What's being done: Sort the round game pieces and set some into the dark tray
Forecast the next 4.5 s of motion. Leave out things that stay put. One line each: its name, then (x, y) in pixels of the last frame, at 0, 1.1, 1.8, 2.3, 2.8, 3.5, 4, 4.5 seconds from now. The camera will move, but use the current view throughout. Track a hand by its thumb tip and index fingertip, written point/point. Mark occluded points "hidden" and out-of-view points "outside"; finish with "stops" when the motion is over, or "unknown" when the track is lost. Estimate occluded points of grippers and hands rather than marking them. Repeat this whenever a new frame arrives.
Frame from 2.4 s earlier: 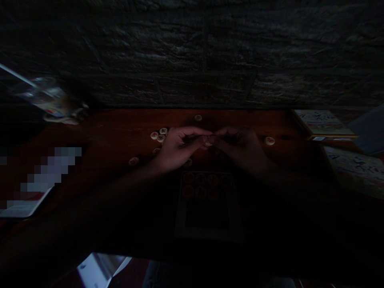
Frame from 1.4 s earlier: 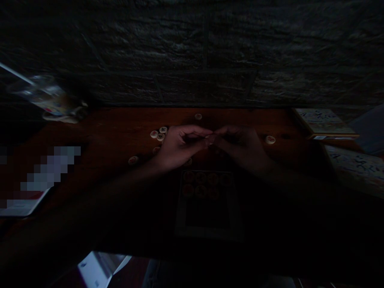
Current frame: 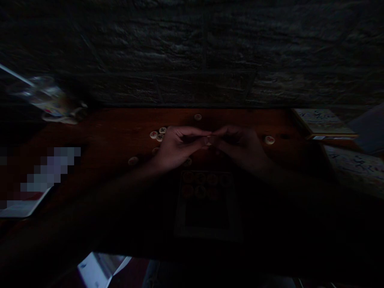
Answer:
left hand: (214, 141)/(213, 135) (212, 137)/(211, 128) (212, 140)/(209, 126) (211, 139)/(211, 126) (214, 141)/(212, 132) (212, 134)/(211, 131) (215, 138)/(216, 127) (213, 141)/(211, 131)
right hand: (206, 141)/(210, 141) (207, 140)/(208, 135) (208, 146)/(206, 133) (208, 141)/(207, 133) (209, 138)/(210, 137) (207, 142)/(208, 137) (207, 146)/(206, 132) (211, 146)/(209, 134)

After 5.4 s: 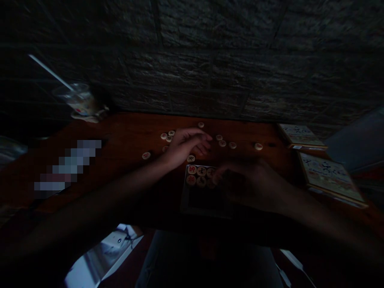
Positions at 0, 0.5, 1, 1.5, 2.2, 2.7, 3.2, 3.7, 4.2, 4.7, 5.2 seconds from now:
round wooden Chinese chess piece: (215, 178) (214, 182) (213, 182) (239, 141) (215, 134) (213, 137) (222, 137) (232, 137) (241, 137) stops
left hand: (209, 138)/(213, 140) (206, 137)/(211, 141) (205, 137)/(210, 141) (175, 110)/(179, 119) (167, 121)/(171, 122) (165, 122)/(169, 125) (174, 126)/(175, 131) (183, 134)/(182, 139) (192, 143)/(189, 149) (188, 138)/(186, 144) (189, 139)/(186, 145)
right hand: (225, 190)/(217, 185) (219, 189)/(210, 187) (219, 188)/(214, 189) (240, 142)/(236, 141) (213, 135)/(208, 135) (215, 136)/(211, 138) (242, 111)/(229, 129) (251, 125)/(251, 137) (240, 135)/(238, 142) stops

